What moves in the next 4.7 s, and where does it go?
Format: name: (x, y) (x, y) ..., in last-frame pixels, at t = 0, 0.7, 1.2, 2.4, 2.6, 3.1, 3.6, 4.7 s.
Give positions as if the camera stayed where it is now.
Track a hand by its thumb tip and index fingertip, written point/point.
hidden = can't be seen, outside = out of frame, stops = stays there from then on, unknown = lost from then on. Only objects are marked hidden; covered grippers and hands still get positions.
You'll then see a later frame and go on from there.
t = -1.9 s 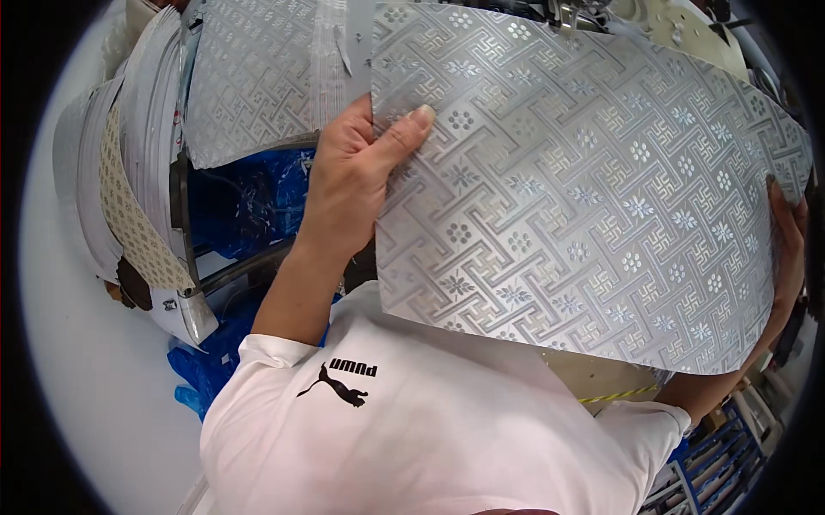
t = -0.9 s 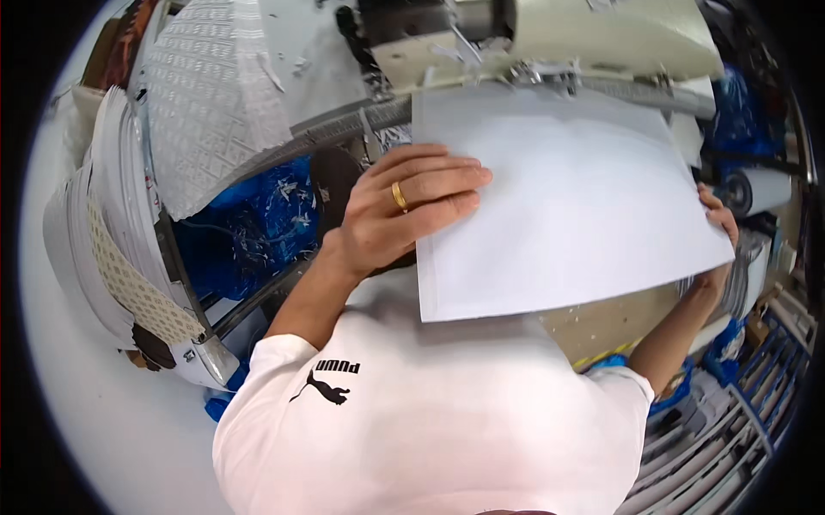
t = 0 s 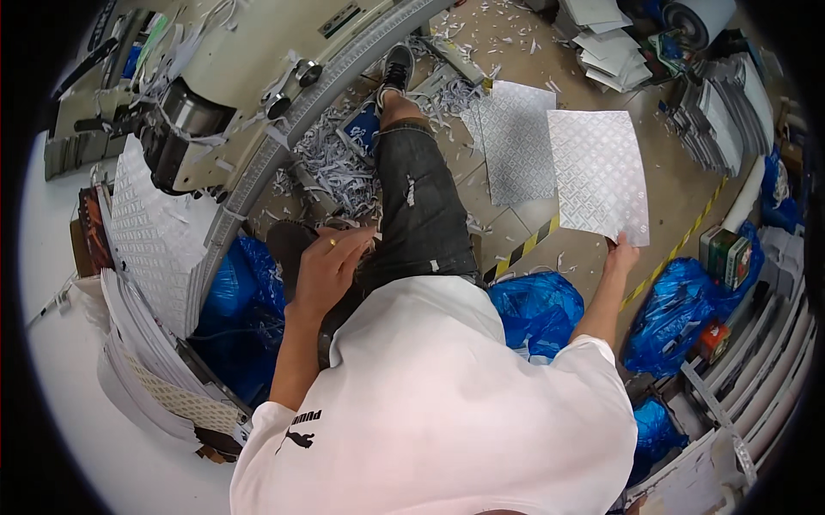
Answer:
silver patterned sheet: (599, 175) (544, 188) (504, 148) (511, 119) stops
silver patterned sheet: (155, 238) (155, 238) (155, 238) (155, 238) (155, 238) (155, 238) (147, 263) (212, 251)
left hand: (364, 245)/(373, 232) (329, 249)/(333, 236) (187, 296)/(159, 286) (374, 292)/(382, 285) (351, 297)/(357, 289) (200, 285)/(172, 279) (189, 279)/(180, 269) (189, 306)/(189, 289)
right hand: (621, 230)/(626, 228) (588, 165)/(586, 161) (509, 116)/(504, 98) (479, 190)/(478, 192) (480, 183)/(476, 186) (485, 164)/(482, 166) (292, 228)/(297, 224) (189, 204)/(179, 162)

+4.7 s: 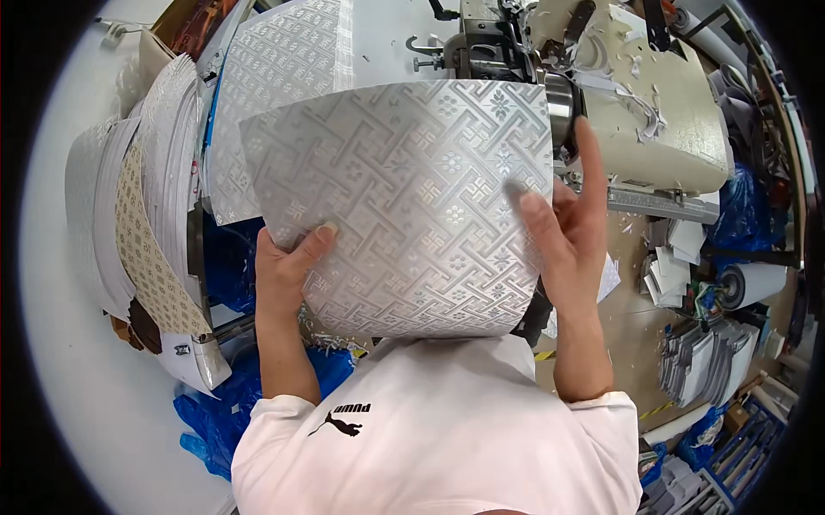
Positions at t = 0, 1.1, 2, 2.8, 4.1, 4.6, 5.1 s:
silver patterned sheet: (412, 212) (544, 195) (529, 253) (362, 223) (353, 213) (343, 224) (354, 219)
left hand: (325, 229)/(321, 204) (486, 204)/(490, 191) (335, 310)/(341, 285) (198, 223)/(210, 211) (193, 226)/(202, 210) (192, 244)/(196, 222) (199, 234)/(207, 215)
right hand: (522, 201)/(532, 151) (649, 165)/(646, 134) (660, 232)/(650, 217) (503, 168)/(507, 133) (488, 150)/(489, 117) (484, 189)/(475, 150) (498, 171)/(496, 137)

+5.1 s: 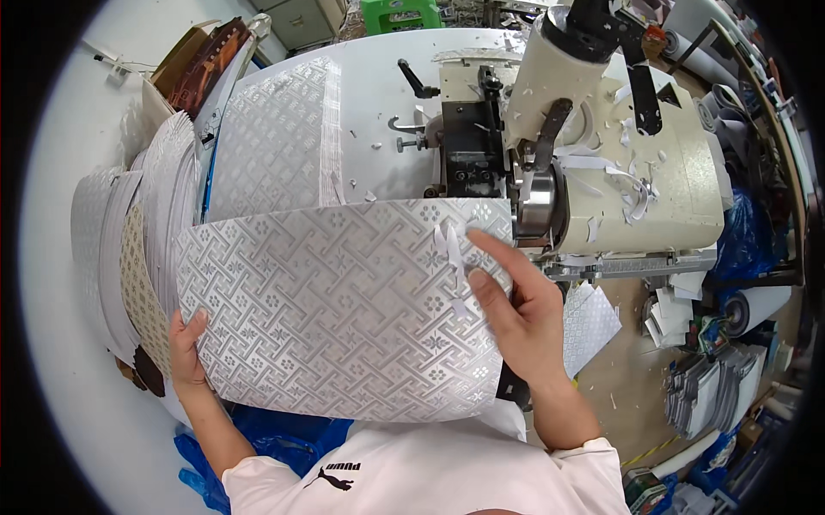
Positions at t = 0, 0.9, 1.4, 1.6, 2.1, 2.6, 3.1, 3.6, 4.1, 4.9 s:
silver patterned sheet: (346, 309) (434, 308) (568, 298) (615, 293) (604, 358) (392, 322) (392, 300) (449, 288) (609, 271) (640, 382)
left hand: (203, 311)/(209, 291) (276, 320)/(282, 293) (460, 317)/(468, 298) (538, 311)/(545, 297) (511, 401)/(528, 375) (300, 340)/(303, 313) (305, 285)/(310, 268) (362, 280)/(367, 263) (573, 278)/(574, 266) (315, 273)/(294, 233)
right hand: (476, 278)/(475, 242) (603, 249)/(600, 221) (725, 247)/(715, 224) (755, 253)/(750, 230) (654, 377)/(676, 295) (482, 294)/(500, 242) (487, 262)/(495, 225) (556, 255)/(562, 219) (699, 260)/(703, 229) (616, 439)/(625, 438)

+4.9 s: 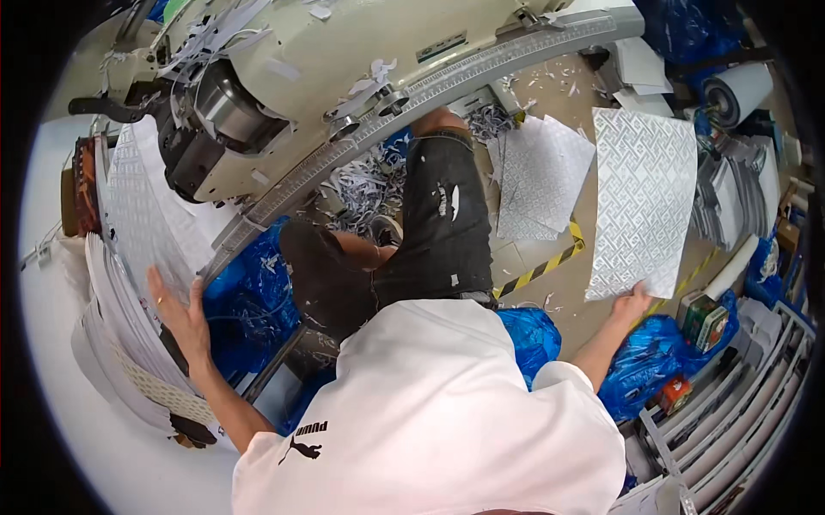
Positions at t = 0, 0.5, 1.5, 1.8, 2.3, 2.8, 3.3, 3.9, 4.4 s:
silver patterned sheet: (642, 203) (533, 185) (283, 337) stops
silver patterned sheet: (148, 212) (136, 235) (237, 277) (244, 259) (267, 220) (409, 88) (345, 259) (242, 291) (226, 282)
left hand: (189, 276)/(160, 259) (179, 302)/(167, 293) (199, 331)/(193, 312) (178, 312)/(185, 294) (191, 279)/(201, 259) (301, 163)/(328, 140) (317, 334)/(311, 297) (185, 377)/(180, 361) (147, 356)/(149, 339)
right hand: (641, 279)/(652, 275) (571, 199)/(570, 195) (220, 239)/(207, 176) (228, 190)/(226, 146) (286, 109)/(286, 69) outside (382, 251)/(381, 84) (239, 218)/(240, 171) (214, 185)/(209, 154)

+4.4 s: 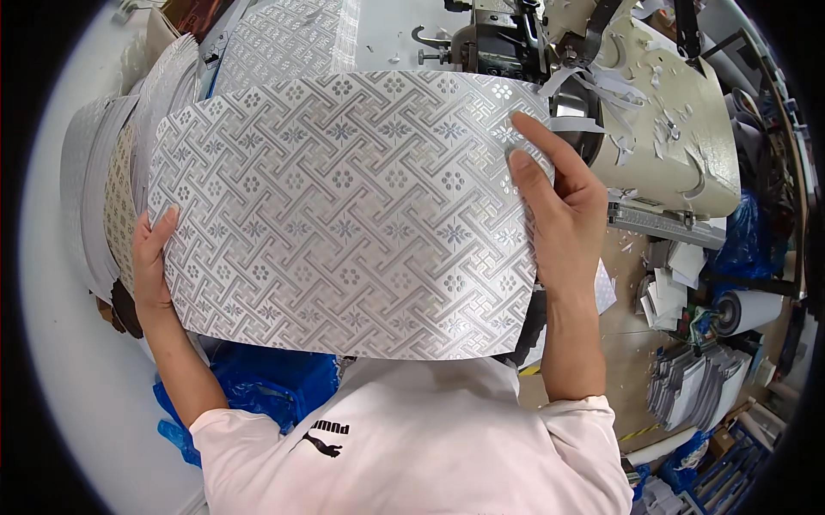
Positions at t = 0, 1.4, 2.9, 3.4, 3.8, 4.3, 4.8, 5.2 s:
silver patterned sheet: (348, 216) (652, 229) (403, 199) (451, 196) (583, 205) (682, 336) (668, 328) (549, 342)
silver patterned sheet: (277, 49) (277, 49) (277, 49) (277, 49) (277, 49) (277, 49) (277, 49) (264, 90)
left hand: (173, 209)/(186, 192) (591, 226)/(595, 222) (291, 196)/(302, 181) (347, 194)/(357, 181) (526, 209)/(530, 209) (620, 337)/(646, 317) (306, 169)/(285, 132) (299, 176)/(292, 136)
right hand: (515, 156)/(516, 124) (778, 245)/(780, 224) (519, 160)/(523, 125) (583, 160)/(585, 130) (700, 200)/(698, 174) (738, 311)/(753, 272) (606, 405)/(610, 405) (575, 349)/(575, 351)

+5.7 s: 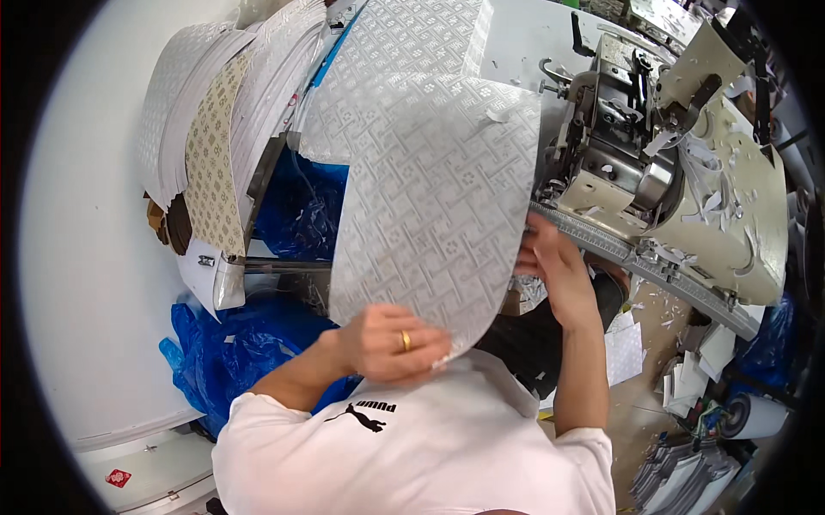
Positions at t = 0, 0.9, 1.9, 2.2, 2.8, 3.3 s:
silver patterned sheet: (432, 219) (493, 225) (647, 258) (720, 282) (624, 332) (441, 228)
left hand: (431, 349)/(442, 335) (412, 192)/(420, 177) (595, 233)/(598, 236) (676, 269)/(675, 268) (440, 288)/(450, 272) (265, 187)/(272, 166)
right hand: (540, 236)/(514, 229) (606, 228)/(623, 193) (736, 269)/(744, 243) (791, 313)/(806, 291) (716, 366)/(722, 343) (597, 218)/(616, 182)

